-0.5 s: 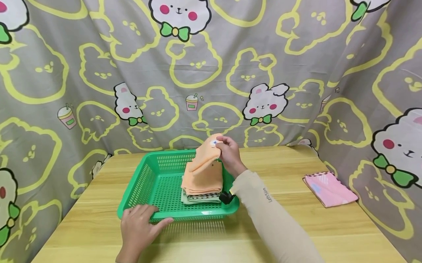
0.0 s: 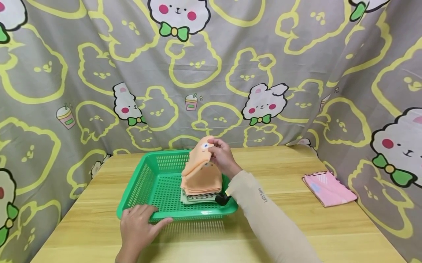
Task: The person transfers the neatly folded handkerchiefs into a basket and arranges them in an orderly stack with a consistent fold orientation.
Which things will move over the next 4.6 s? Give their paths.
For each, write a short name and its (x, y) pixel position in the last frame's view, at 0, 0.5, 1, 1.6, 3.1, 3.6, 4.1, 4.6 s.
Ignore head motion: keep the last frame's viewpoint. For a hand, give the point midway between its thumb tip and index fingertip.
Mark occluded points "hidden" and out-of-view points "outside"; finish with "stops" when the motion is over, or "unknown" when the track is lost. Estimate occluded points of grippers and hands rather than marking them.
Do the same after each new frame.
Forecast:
folded orange handkerchief: (198, 157) (195, 166) (198, 170) (198, 171) (199, 172) (199, 172) (201, 172) (203, 171)
right hand: (207, 145) (203, 152) (209, 161) (214, 166) (213, 166) (214, 161) (217, 159) (222, 156)

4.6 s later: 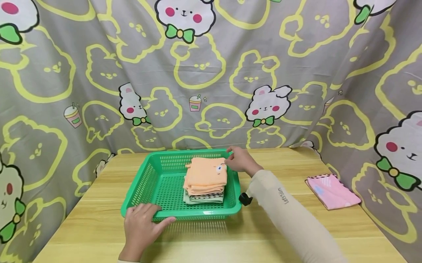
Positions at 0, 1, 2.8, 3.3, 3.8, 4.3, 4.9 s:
folded pink patterned handkerchief: (333, 191) (333, 191) (307, 177) (290, 176) (282, 172) (272, 172) (269, 166)
right hand: (225, 157) (251, 162) (282, 168) (290, 182) (292, 179) (284, 176) (281, 169)

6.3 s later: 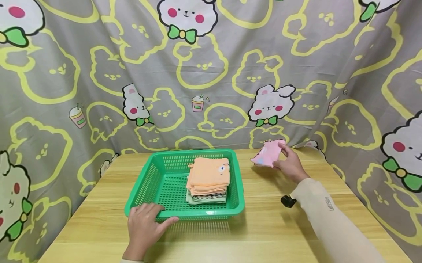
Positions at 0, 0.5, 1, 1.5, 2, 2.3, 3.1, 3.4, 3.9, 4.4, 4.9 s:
folded pink patterned handkerchief: (268, 153) (266, 149) (263, 146) (260, 143) (255, 140) (251, 139) (242, 140) (238, 141) (232, 144) (226, 145) (220, 147)
right hand: (278, 154) (276, 149) (272, 145) (270, 143) (264, 140) (261, 139) (251, 139) (248, 140) (242, 142) (235, 143) (228, 144)

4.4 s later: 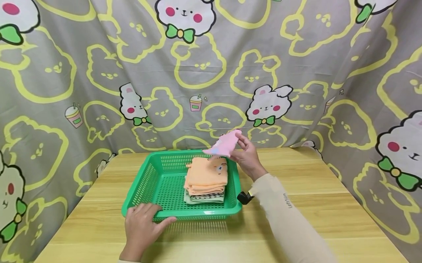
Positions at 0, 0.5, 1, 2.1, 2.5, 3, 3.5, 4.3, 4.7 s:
folded pink patterned handkerchief: (224, 145) (218, 147) (208, 149) (199, 162) (202, 166) (204, 167) (205, 168) stops
right hand: (233, 143) (227, 144) (217, 146) (206, 156) (213, 162) (216, 165) (218, 169) (222, 162) (242, 155)

